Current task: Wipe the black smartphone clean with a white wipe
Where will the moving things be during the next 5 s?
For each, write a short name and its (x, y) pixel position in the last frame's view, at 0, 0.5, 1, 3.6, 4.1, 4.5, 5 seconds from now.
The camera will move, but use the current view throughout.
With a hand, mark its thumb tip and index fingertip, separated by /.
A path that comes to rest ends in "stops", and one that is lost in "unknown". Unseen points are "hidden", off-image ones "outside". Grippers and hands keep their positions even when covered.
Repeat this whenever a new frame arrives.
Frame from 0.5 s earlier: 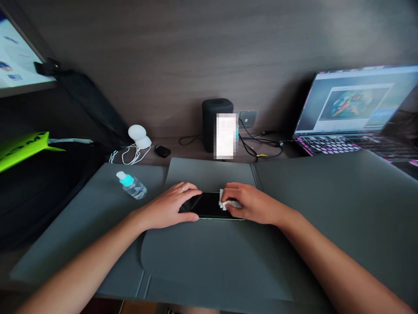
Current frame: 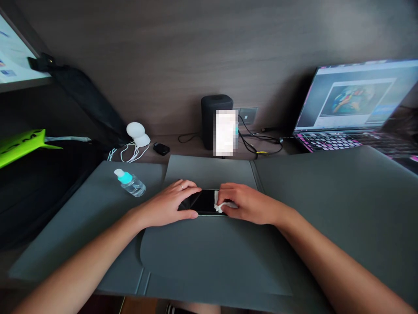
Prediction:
white wipe: (219, 201) (223, 204) (222, 201) (216, 210) (213, 199) (215, 214) (233, 214)
left hand: (197, 213)/(205, 192) (197, 213)/(205, 192) (197, 213)/(204, 192) (195, 216)/(206, 200) (196, 214)/(208, 203) (195, 214)/(207, 191) (195, 214)/(204, 190)

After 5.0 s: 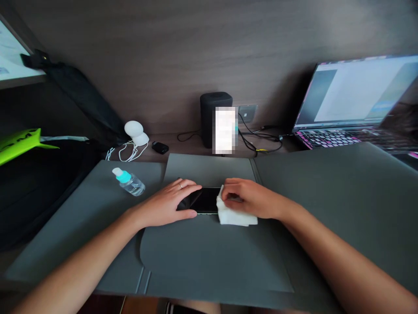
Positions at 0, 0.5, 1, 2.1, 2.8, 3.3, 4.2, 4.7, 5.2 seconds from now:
white wipe: (234, 211) (227, 214) (229, 212) (220, 204) (221, 208) (216, 209) (210, 215) (227, 209) (241, 189)
right hand: (227, 202)/(227, 206) (223, 206)/(221, 208) (218, 207)/(218, 207) (213, 198)/(213, 201) (215, 205)/(210, 203) (214, 217)/(205, 204) (210, 211)/(203, 213) (220, 203)/(218, 208) (237, 186)/(235, 191)

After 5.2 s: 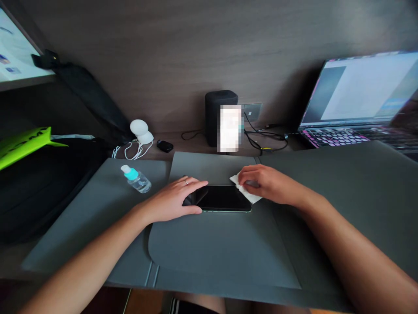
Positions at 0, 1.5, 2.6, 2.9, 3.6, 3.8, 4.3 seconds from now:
white wipe: (246, 188) (267, 178) stops
clear glass screen protector: hidden (204, 198) (205, 199) (205, 199) (209, 198) (210, 194) (220, 179)
left hand: (200, 208)/(210, 184) (199, 210)/(208, 183) (199, 208)/(210, 185) (201, 208)/(210, 185) (202, 208)/(210, 185) (201, 207)/(209, 184) (203, 184)/(206, 183)
right hand: (242, 185)/(240, 190) (208, 214)/(206, 188) (207, 215)/(206, 188) (207, 215)/(207, 188) (209, 213)/(207, 187) (209, 214)/(206, 182) (220, 183)/(220, 181)

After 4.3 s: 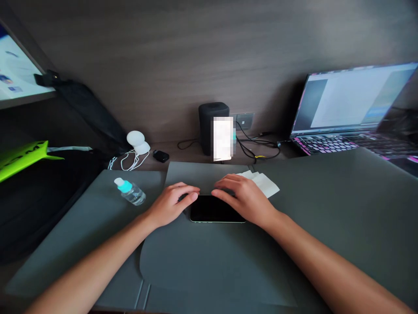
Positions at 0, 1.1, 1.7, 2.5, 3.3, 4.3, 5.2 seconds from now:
white wipe: (262, 183) (248, 186) (211, 205) (208, 208) (218, 199) (206, 214) (203, 208)
left hand: (196, 194)/(200, 192) (193, 200)/(196, 193) (192, 203)/(198, 196) (190, 200)/(199, 194) (195, 207)/(200, 196) (194, 210)/(200, 199) (195, 216)/(199, 196)
right hand: (213, 192)/(214, 190) (247, 177)/(246, 180) (211, 218)/(206, 208) (205, 224)/(212, 234) (206, 219)/(224, 223) (210, 215)/(211, 219) (212, 215)/(207, 212)

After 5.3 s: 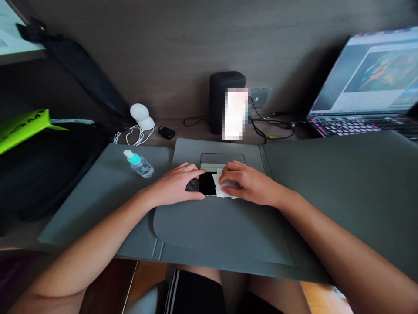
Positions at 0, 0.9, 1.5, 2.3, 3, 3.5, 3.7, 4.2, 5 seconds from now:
white wipe: (222, 183) (209, 181) (207, 182) (240, 192) (209, 179) (209, 183) (213, 190) (243, 191) (231, 191)
right hand: (224, 188)/(220, 187) (211, 201)/(203, 189) (207, 209)/(198, 187) (237, 193)/(240, 199) (210, 200)/(201, 184) (212, 202)/(206, 200) (220, 200)/(217, 202) (231, 179)/(245, 191) (220, 184)/(232, 193)

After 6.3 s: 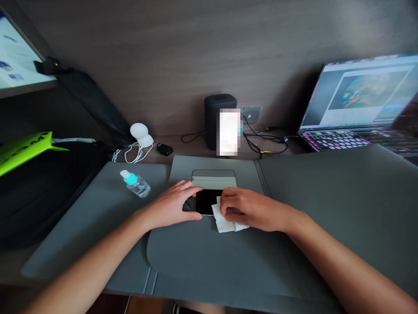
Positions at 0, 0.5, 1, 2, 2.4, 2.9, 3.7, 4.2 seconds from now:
white wipe: (225, 217) (241, 212) (215, 206) (220, 210) (235, 206) (213, 205) (225, 212) (212, 198)
right hand: (225, 215)/(225, 222) (238, 208)/(238, 216) (217, 203)/(211, 207) (222, 214)/(220, 220) (238, 205)/(236, 211) (215, 207)/(207, 210) (228, 214)/(226, 219) (217, 208)/(209, 208)

